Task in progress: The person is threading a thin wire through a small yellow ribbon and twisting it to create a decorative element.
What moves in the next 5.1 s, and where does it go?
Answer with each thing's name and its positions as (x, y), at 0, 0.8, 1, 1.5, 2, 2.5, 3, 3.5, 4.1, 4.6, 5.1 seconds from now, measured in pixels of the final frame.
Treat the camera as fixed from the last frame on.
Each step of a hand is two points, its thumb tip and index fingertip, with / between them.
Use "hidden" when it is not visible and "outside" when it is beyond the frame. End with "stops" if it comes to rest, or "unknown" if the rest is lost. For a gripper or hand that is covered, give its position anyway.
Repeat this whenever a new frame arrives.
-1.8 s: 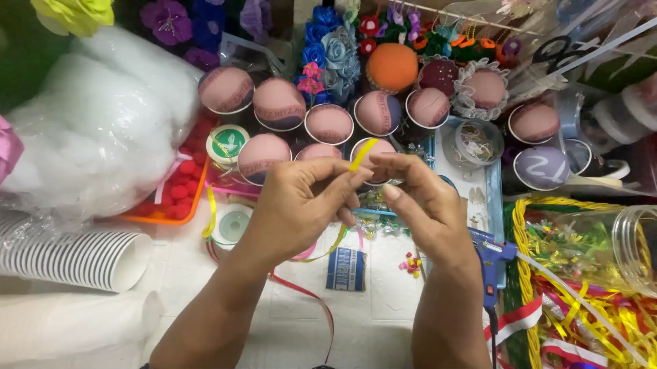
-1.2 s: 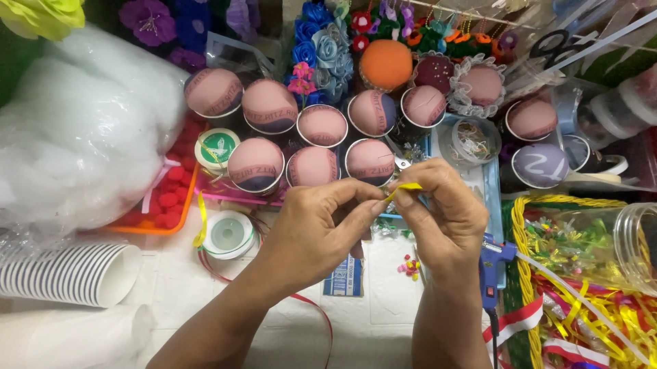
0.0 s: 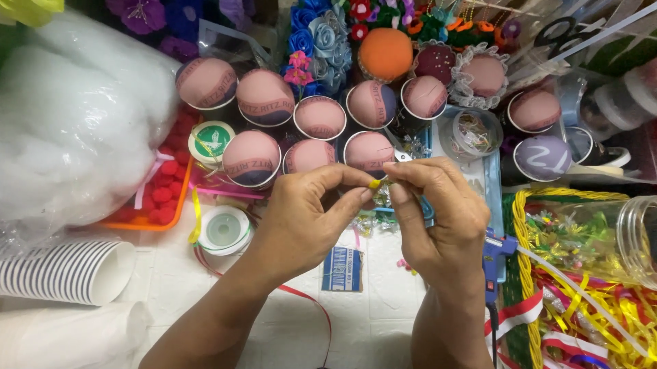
narrow yellow ribbon: (375, 184) (378, 193) (359, 184) (356, 189) (351, 188) (328, 180) (336, 186) (355, 198) (397, 288) (368, 239) (389, 286)
left hand: (371, 192)/(377, 186) (369, 199)/(375, 196) (349, 193)/(356, 189) (346, 192)/(351, 196) (342, 192)/(343, 191) (318, 184)/(322, 190) (325, 189)/(327, 193) (343, 202)/(348, 203) (390, 288)/(393, 294) (360, 246)/(358, 247) (380, 288)/(381, 288)
right hand: (395, 183)/(387, 169) (440, 182)/(439, 178) (512, 176)/(508, 169) (407, 154)/(405, 140) (401, 205)/(395, 192) (341, 280)/(337, 276) (395, 205)/(398, 194) (392, 194)/(390, 196) (434, 169)/(426, 174) (446, 206)/(435, 192) (415, 259)/(383, 258)

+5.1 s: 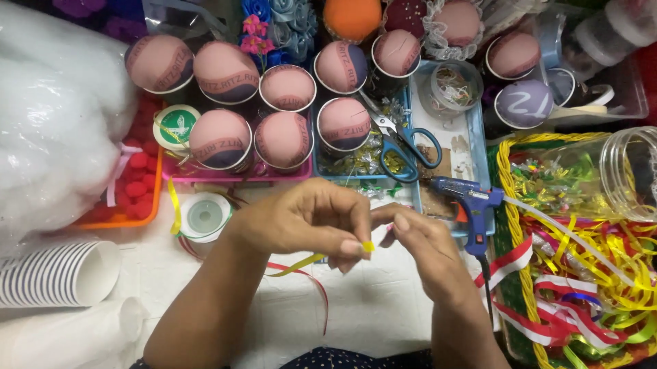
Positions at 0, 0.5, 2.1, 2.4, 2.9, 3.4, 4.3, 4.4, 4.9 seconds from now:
narrow yellow ribbon: (368, 247) (385, 255) (340, 126) (343, 128) (349, 131) (351, 138) (376, 166) (377, 167) (394, 185)
thin wire-like needle with thread: hidden hidden hidden hidden (345, 205) (377, 202) (376, 208) (379, 208) hidden
left hand: (358, 249)/(361, 250) (371, 255)/(374, 257) (338, 137)/(342, 141) (340, 141)/(346, 145) (344, 141)/(352, 145) (339, 142)/(346, 145) (368, 165)/(375, 164) (370, 166)/(377, 165) (390, 189)/(396, 185)
right hand: (397, 219)/(367, 223) (389, 198)/(375, 211) unknown

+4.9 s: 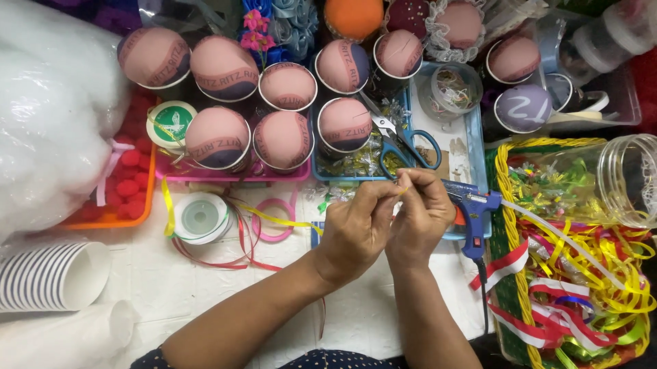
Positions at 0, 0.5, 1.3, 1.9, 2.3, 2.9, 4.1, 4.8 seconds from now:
narrow yellow ribbon: (398, 189) (361, 141) (303, 100) (308, 103) (304, 101) (303, 100) (308, 101) (300, 96)
thin wire-like needle with thread: hidden hidden (328, 180) (340, 162) (335, 162) (331, 161) (335, 164) (324, 166)
left hand: (394, 193)/(400, 189) (355, 148)/(363, 146) (301, 108)/(309, 110) (306, 112)/(313, 110) (303, 109)/(312, 107) (302, 108)/(312, 106) (304, 110)/(312, 108) (298, 107)/(306, 102)
right hand: (403, 178)/(399, 178) (360, 215)/(361, 221) (341, 175)/(338, 201) (356, 166)/(351, 175) (350, 174)/(347, 176) (355, 172)/(341, 177) (351, 179)/(356, 170) (337, 170)/(331, 170)

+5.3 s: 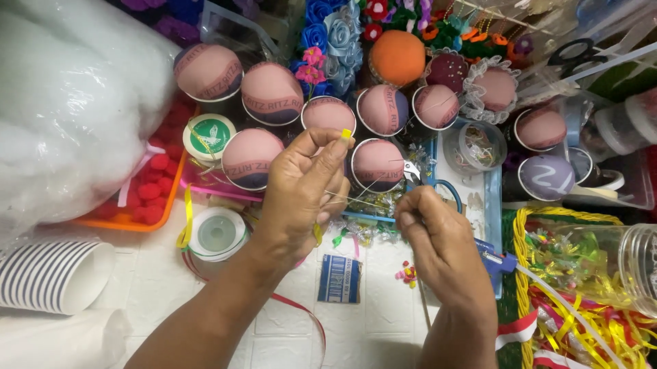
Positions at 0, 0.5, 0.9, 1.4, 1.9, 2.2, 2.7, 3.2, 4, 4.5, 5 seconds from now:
narrow yellow ribbon: (346, 134) (338, 128) (390, 172) (410, 225) (398, 210) (382, 198) (383, 205) (382, 208) (395, 233) (400, 213) (420, 237)
thin wire-like needle with thread: (385, 208) (404, 203) (425, 224) (421, 232) (413, 220) (396, 201) (398, 209) (395, 214) (406, 238) (415, 220) (409, 215)
left hand: (345, 144)/(345, 144) (339, 139)/(341, 139) (380, 183)/(384, 179) (404, 229)/(407, 226) (389, 213)/(390, 214) (375, 203)/(377, 208) (375, 208)/(377, 215) (375, 211)/(379, 216) (388, 232)/(386, 239) (392, 217)/(396, 216) (409, 236)/(411, 238)
right hand: (407, 213)/(405, 225) (429, 209)/(425, 223) (449, 226)/(439, 234) (438, 230)/(428, 237) (442, 230)/(429, 226) outside unknown

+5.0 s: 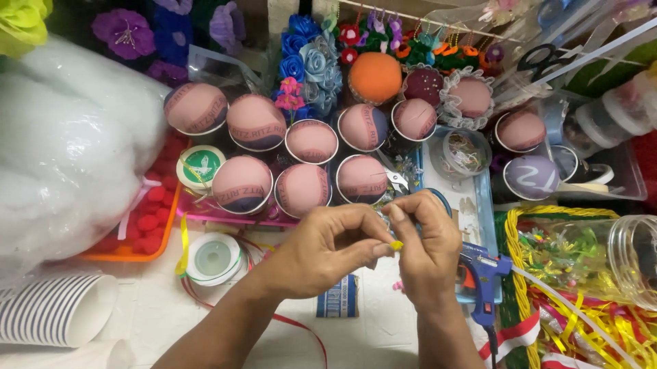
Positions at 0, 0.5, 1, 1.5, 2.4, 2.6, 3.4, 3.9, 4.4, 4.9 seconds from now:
narrow yellow ribbon: (396, 246) (372, 202) (371, 198) (374, 201) (371, 198) (371, 197) (353, 186) (377, 229) outside outside
thin wire-like needle with thread: (383, 226) (378, 221) (378, 218) (379, 218) (382, 213) (381, 212) (395, 208) (402, 205) (377, 177) (426, 187)
left hand: (386, 246)/(388, 247) (365, 209)/(368, 208) (366, 205)/(368, 207) (369, 207)/(372, 211) (369, 203)/(376, 200) (368, 203)/(375, 199) (350, 196)/(353, 196) (372, 235)/(375, 232) (405, 367)/outside outside
right hand: (395, 208)/(387, 218) (385, 233)/(381, 252) (386, 223)/(383, 245) (384, 231)/(386, 237) (387, 224)/(394, 223) (390, 218)/(396, 202) (397, 224)/(392, 231) (419, 201)/(406, 198) (380, 174)/(382, 175) (446, 184)/(440, 191)

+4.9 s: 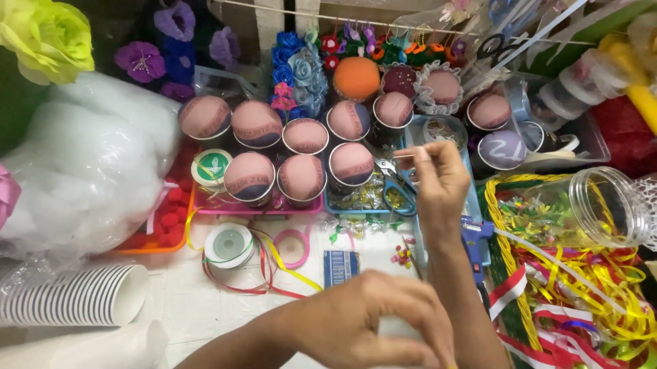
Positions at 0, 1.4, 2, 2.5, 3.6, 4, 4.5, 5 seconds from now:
narrow yellow ribbon: (450, 365) (342, 237) (341, 241) stops
thin wire-like needle with thread: (403, 157) (355, 231) (352, 232) stops
left hand: (430, 344)/(441, 347) (338, 239)/(343, 238) (337, 243)/(343, 241) stops
right hand: (419, 152)/(415, 159) (366, 219)/(362, 225) (363, 220)/(360, 227) (362, 220)/(359, 228) (360, 222)/(356, 232) (358, 222)/(355, 233) stops

